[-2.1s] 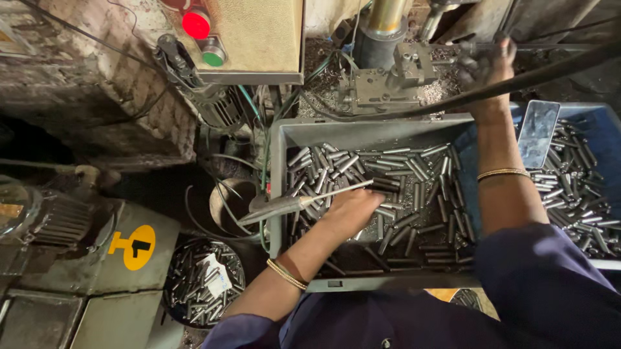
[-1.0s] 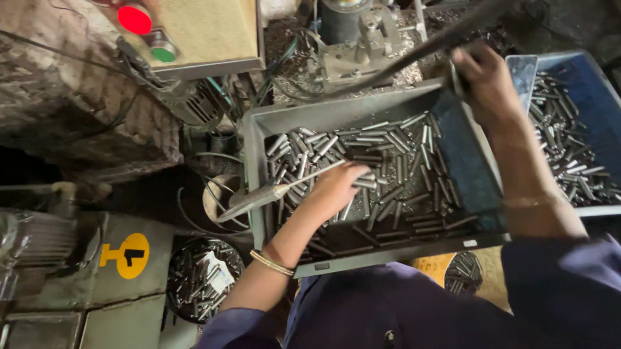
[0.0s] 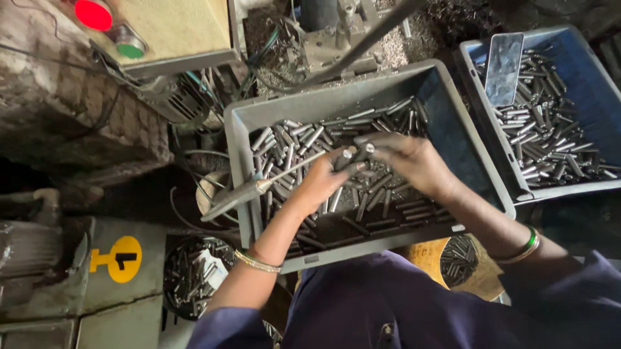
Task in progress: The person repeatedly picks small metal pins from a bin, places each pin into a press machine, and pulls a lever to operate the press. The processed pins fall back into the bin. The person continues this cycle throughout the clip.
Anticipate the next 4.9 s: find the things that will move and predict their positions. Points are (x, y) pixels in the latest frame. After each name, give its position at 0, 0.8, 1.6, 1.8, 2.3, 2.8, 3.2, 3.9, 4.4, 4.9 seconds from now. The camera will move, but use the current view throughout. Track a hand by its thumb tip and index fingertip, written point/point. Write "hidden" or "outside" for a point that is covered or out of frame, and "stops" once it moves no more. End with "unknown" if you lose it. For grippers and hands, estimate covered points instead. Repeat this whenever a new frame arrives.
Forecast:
metal vise T-handle: (406, 23) (406, 23) (398, 9) (398, 6) (399, 8) (393, 9) (393, 13) (397, 23) stops
small steel pin: (367, 148) (376, 8) hidden hidden hidden hidden hidden hidden hidden hidden
handful of steel pins: (343, 159) (355, 188) hidden hidden hidden hidden hidden hidden hidden hidden
left hand: (360, 167)/(365, 155) (351, 193)/(360, 176) (201, 85)/(190, 65) (193, 78)/(182, 65) (202, 84)/(196, 77) (210, 90)/(203, 86) (207, 90)/(199, 86) (266, 187)/(268, 166) (353, 173)/(348, 165) (353, 156)/(356, 139)
right hand: (370, 157)/(360, 138) (380, 10)/outside outside outside outside outside outside (429, 86)/(443, 56) (426, 129)/(430, 114) (421, 132)/(423, 122)

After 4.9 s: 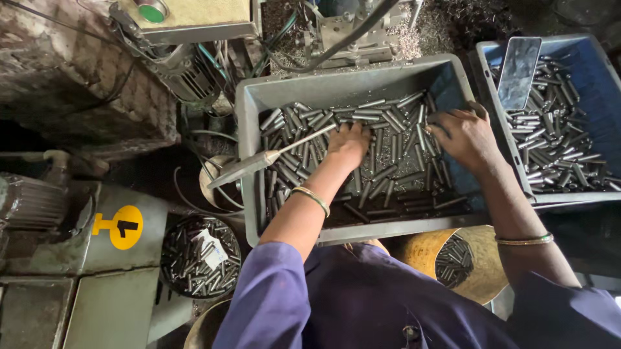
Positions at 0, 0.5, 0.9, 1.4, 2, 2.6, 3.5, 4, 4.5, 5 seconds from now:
metal vise T-handle: (415, 14) (415, 14) (415, 14) (425, 0) outside outside outside stops
small steel pin: hidden hidden hidden hidden hidden hidden (371, 154) (379, 151) (369, 141) (403, 1)
handful of steel pins: hidden hidden (365, 173) (356, 166) (374, 178) (369, 176) (363, 159) (366, 151) (365, 150) (370, 164)
left hand: (358, 148)/(363, 132) (363, 142)/(363, 139) (361, 179)/(359, 168) (366, 182)/(365, 182) (367, 177)/(379, 171) (364, 178)/(368, 176) (374, 167)/(373, 154) (385, 164)/(386, 122) (374, 159)/(367, 110) (362, 170)/(371, 156)
right hand: (429, 128)/(431, 119) (429, 128)/(433, 122) (429, 125)/(430, 112) outside outside outside (509, 133)/(509, 132) (521, 184)/(521, 163) (383, 153)/(373, 133) (415, 4)/outside

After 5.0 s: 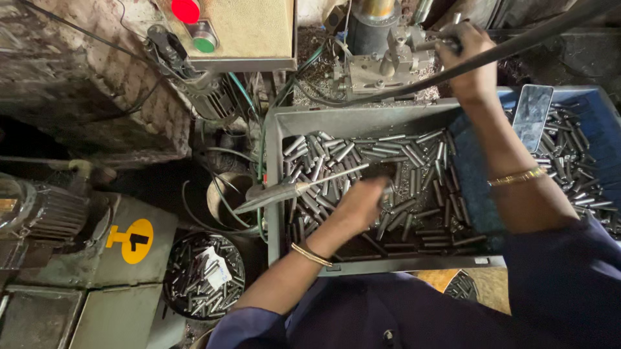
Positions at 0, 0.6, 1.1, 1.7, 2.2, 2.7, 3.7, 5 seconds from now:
metal vise T-handle: (453, 36) (453, 36) (452, 45) (449, 48) (444, 44) (442, 56) stops
handful of steel pins: (384, 194) (375, 215) hidden hidden hidden hidden hidden hidden
left hand: (377, 199)/(386, 186) (384, 228)/(387, 211) (252, 81)/(244, 65) (251, 85)/(246, 75) (252, 89)/(249, 84) (248, 85)/(247, 85) (381, 204)/(373, 191) (356, 220)/(358, 218)
right hand: (439, 48)/(445, 39) (426, 43)/(422, 33) (493, 8)/(475, 30) (473, 18)/(472, 25) (464, 11)/outside (428, 31)/(451, 17) (459, 168)/(462, 154) (455, 169)/(455, 159)

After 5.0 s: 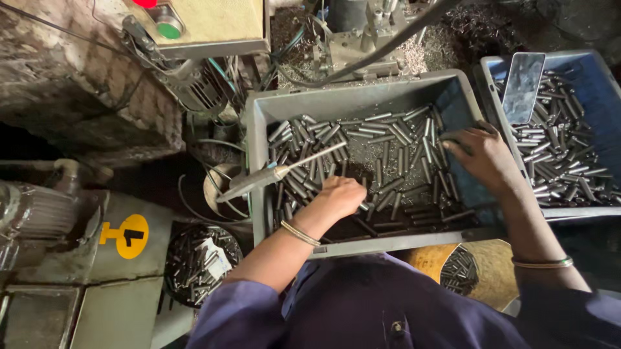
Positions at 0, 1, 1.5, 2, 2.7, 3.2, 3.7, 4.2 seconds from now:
metal vise T-handle: (423, 27) (428, 14) stops
small steel pin: hidden hidden hidden hidden hidden (391, 165) (398, 169) (415, 17)
handful of steel pins: (361, 205) (377, 193) (376, 194) (374, 194) (376, 190) (372, 171) (373, 175) (368, 194)
left hand: (350, 203)/(352, 201) (364, 189)/(368, 192) (368, 194)/(367, 193) (369, 198)/(369, 193) (363, 189)/(367, 187) (381, 178)/(380, 162) (378, 179)/(387, 162) (365, 189)/(368, 186)
right hand: (445, 145)/(444, 135) outside outside outside (434, 1)/outside (552, 220)/(540, 214) (422, 191)/(421, 162) (425, 21)/(422, 7)

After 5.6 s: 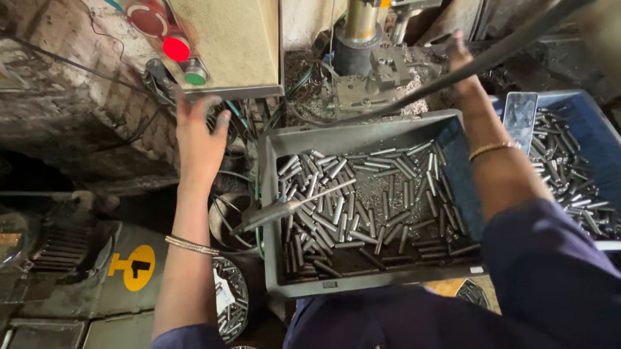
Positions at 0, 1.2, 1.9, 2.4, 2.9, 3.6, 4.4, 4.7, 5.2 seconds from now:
metal vise T-handle: (435, 60) (426, 63) (423, 59) (422, 61) (430, 66) (430, 66) (430, 66) (429, 63) (428, 60)
left hand: (229, 114)/(217, 99) (251, 117)/(248, 109) (255, 119)/(251, 108) (236, 110)/(235, 107) (261, 154)/(262, 139) (351, 226)/(359, 212) (356, 229)/(371, 218) (368, 224)/(366, 221) (377, 230)/(376, 228)
right hand: (464, 26)/(450, 46) (440, 59)/(438, 51) (421, 45)/(451, 24) (416, 50)/(439, 45) (436, 82)/(449, 60) (445, 201)/(444, 188) (446, 199)/(446, 187) (451, 192)/(446, 180) (444, 33)/(435, 30)

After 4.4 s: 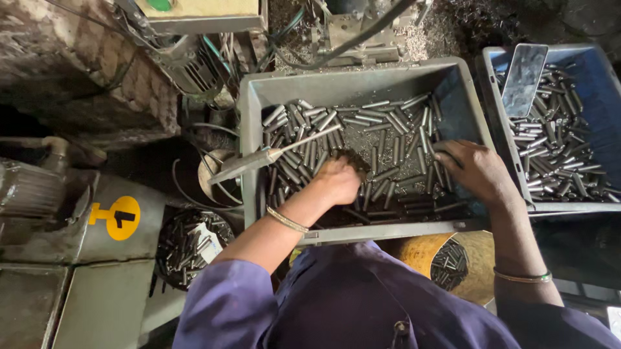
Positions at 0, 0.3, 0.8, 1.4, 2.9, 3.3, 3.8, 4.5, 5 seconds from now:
metal vise T-handle: (424, 12) (428, 4) outside outside outside stops
small steel pin: hidden hidden hidden hidden hidden (371, 141) (383, 141) outside (396, 3)
left hand: (344, 186)/(360, 176) (357, 182)/(356, 179) (366, 189)/(365, 187) (371, 184)/(373, 182) (362, 177)/(364, 174) (373, 151)/(371, 139) (382, 156)/(383, 138) (375, 154)/(383, 134) (374, 157)/(378, 140)
right hand: (437, 157)/(438, 145) (443, 151)/(439, 137) outside outside outside (543, 201)/(541, 183) (455, 169)/(459, 148) (404, 1)/outside (401, 1)/(399, 3)

